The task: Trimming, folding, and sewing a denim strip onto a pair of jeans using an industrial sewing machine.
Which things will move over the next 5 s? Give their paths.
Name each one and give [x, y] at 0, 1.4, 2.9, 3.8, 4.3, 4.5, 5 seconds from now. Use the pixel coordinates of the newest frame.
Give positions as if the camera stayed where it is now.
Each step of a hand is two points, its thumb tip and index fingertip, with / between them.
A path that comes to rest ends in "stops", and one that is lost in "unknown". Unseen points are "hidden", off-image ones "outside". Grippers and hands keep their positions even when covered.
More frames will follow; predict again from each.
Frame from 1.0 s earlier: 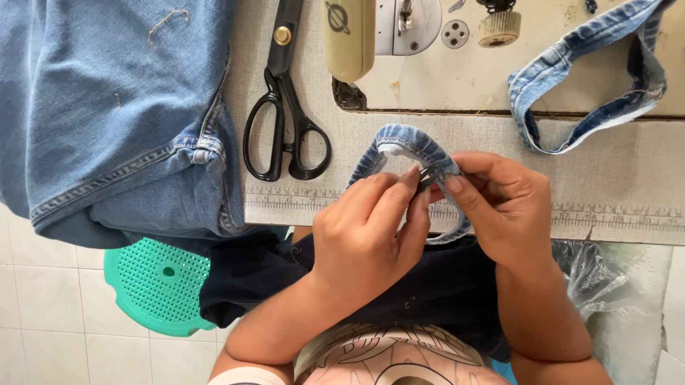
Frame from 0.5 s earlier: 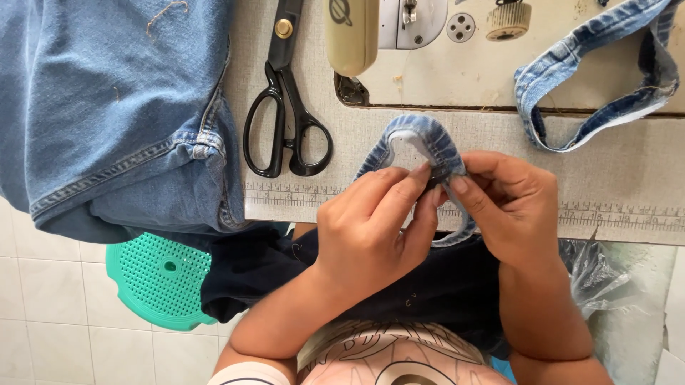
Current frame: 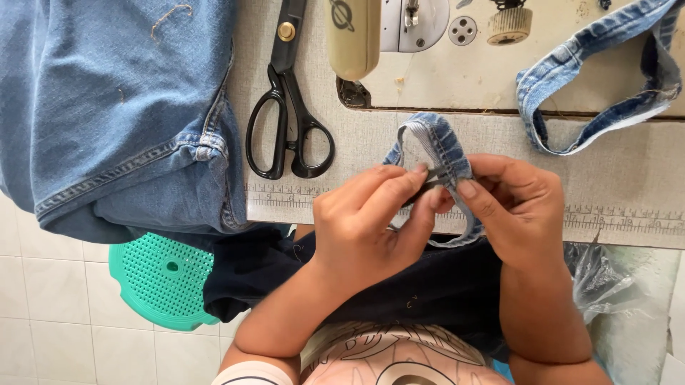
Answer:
denim hem strip loop: [449, 157] [446, 160] [444, 167] [451, 168] [447, 177] [458, 178] [455, 171]
small black thread snips: [426, 185] [421, 188] [409, 187] [422, 182] [383, 186] [393, 191] [423, 190]
left hand: [434, 189]/[424, 178] [431, 192]/[420, 174] [423, 190]/[412, 173] [426, 194]/[424, 176] [420, 169]/[416, 151] [432, 171]/[421, 147] [434, 194]/[420, 179]
right hand: [459, 187]/[454, 162] [458, 189]/[455, 164] [453, 189]/[446, 166] [452, 190]/[443, 183] [458, 191]/[453, 177] [455, 192]/[451, 174] [457, 184]/[456, 167]

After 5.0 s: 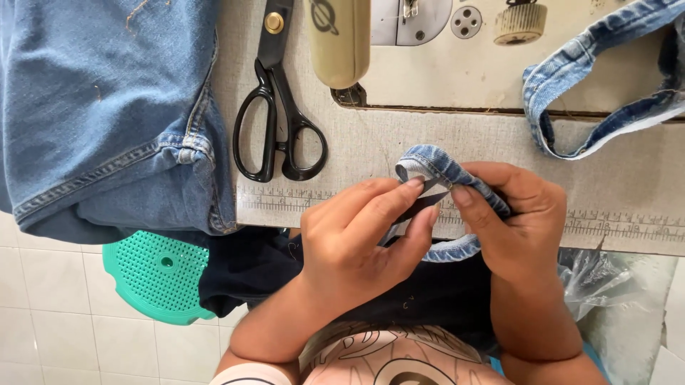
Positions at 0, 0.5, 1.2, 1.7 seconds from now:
denim hem strip loop: [455, 175] [457, 173] [465, 174] [447, 200]
small black thread snips: [420, 201] [429, 192] [433, 196] [391, 158]
left hand: [431, 206]/[417, 189] [442, 196]/[430, 182] [444, 200]/[430, 183] [429, 170]/[423, 132]
right hand: [457, 189]/[456, 171] [458, 191]/[457, 177] [465, 186]/[465, 170] [469, 201]/[460, 200]

